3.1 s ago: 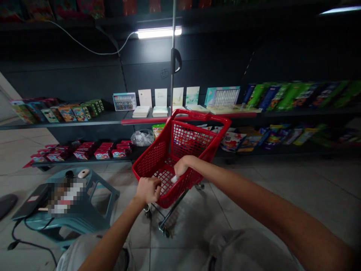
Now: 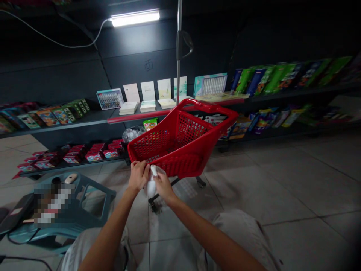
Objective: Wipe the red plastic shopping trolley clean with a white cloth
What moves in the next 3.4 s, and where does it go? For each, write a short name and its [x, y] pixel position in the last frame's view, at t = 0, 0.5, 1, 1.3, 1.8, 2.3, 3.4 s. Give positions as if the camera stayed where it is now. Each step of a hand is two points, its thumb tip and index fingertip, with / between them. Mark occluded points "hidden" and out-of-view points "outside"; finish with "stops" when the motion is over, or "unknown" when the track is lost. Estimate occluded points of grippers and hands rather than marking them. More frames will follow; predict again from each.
white cloth: [153, 179] [153, 181] [152, 182] [181, 164] [216, 150] [177, 169] [195, 140]
left hand: [148, 166]/[148, 172] [148, 167]/[147, 172] [148, 165]/[147, 171] [148, 166]/[146, 172] [149, 166]/[148, 171] [147, 166]/[146, 170] [153, 161]/[152, 162]

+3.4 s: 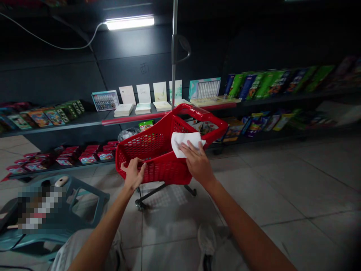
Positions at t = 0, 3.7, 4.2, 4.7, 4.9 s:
red plastic shopping trolley: [166, 151] [142, 157] [145, 155] stops
white cloth: [186, 143] [158, 184] [189, 143] [169, 157] [174, 143]
left hand: [145, 164]/[144, 164] [133, 166]/[139, 173] [137, 164]/[144, 170] [134, 164]/[139, 171] [129, 163]/[133, 170]
right hand: [189, 157]/[179, 148] [160, 189]/[160, 188] [193, 163]/[188, 154] [184, 175]/[172, 163] [190, 163]/[179, 151]

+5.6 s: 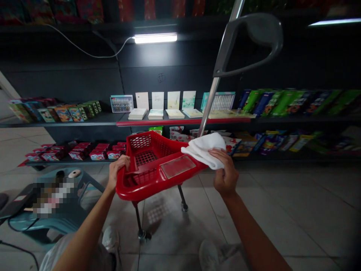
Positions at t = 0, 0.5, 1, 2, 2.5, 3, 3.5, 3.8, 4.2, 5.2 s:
red plastic shopping trolley: [158, 162] [162, 164] [160, 161] [152, 163] [158, 161] [159, 161] [162, 162] [163, 161] [164, 160] [165, 154]
white cloth: [205, 149] [203, 158] [195, 177] [178, 132] [150, 161] [157, 162] [182, 160] [200, 158] [207, 155] [176, 156]
left hand: [125, 162]/[125, 172] [110, 150]/[121, 150] [179, 193]/[190, 177] [146, 178]/[150, 184] [122, 167]/[135, 165] [114, 171]/[122, 164] [156, 177]/[158, 160] [153, 173]/[157, 160] [143, 166]/[154, 158] [146, 162]/[156, 150]
right hand: [218, 165]/[210, 154] [211, 172]/[204, 163] [210, 187]/[203, 175] [194, 135]/[195, 125] [159, 161]/[156, 155] [168, 170]/[159, 163] [193, 165]/[186, 157] [211, 164]/[202, 154] [215, 163]/[210, 153] [171, 163]/[172, 162]

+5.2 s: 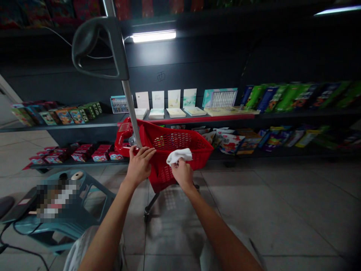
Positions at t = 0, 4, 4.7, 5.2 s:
white cloth: [179, 156] hidden hidden [170, 168]
left hand: [148, 164]/[158, 151] [156, 159]/[159, 149] [157, 163]/[158, 149] [151, 162]/[153, 148]

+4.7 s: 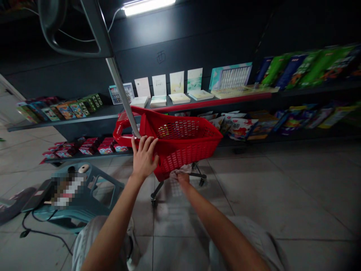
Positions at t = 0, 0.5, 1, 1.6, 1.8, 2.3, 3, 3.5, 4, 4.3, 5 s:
red plastic shopping trolley: [172, 143] [168, 142] [167, 142] [164, 144] [160, 145] [153, 147] [152, 149] [154, 150] [153, 151] [153, 152] [160, 152]
white cloth: hidden [173, 158] [193, 140] [196, 149] [200, 156] [189, 163] [179, 172] [195, 149] [198, 148] [200, 148] [164, 170]
left hand: [157, 154]/[158, 139] [152, 153]/[153, 138] [148, 154]/[149, 137] [137, 156]/[134, 139] [133, 156]/[126, 139] [157, 160]/[141, 153] [149, 154]/[133, 152] [149, 155]/[133, 153] [147, 155]/[131, 153] [146, 156]/[131, 153] [144, 154]/[138, 149]

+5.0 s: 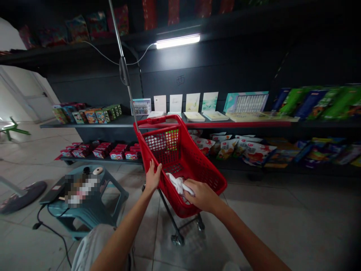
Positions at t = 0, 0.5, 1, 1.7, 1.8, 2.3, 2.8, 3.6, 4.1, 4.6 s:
red plastic shopping trolley: [176, 166] [182, 165] [183, 167] [184, 166] [184, 165] [182, 162] [179, 158] [176, 156] stops
white cloth: [179, 184] [186, 183] [186, 183] [176, 195] [177, 189] [168, 180] [166, 174] [165, 125] [166, 150] [176, 138]
left hand: [160, 165]/[154, 160] [172, 175]/[172, 168] [171, 175]/[173, 173] [161, 172]/[162, 161] [161, 172]/[161, 160] [162, 167]/[160, 155] [159, 161]/[159, 152] stops
right hand: [186, 191]/[184, 191] [193, 188]/[192, 188] [193, 187]/[192, 187] [185, 197]/[184, 203] [181, 190]/[178, 192] [174, 185]/[169, 184] [171, 179]/[168, 180] [170, 132]/[168, 129] [166, 144]/[168, 142] [180, 139]/[177, 137]

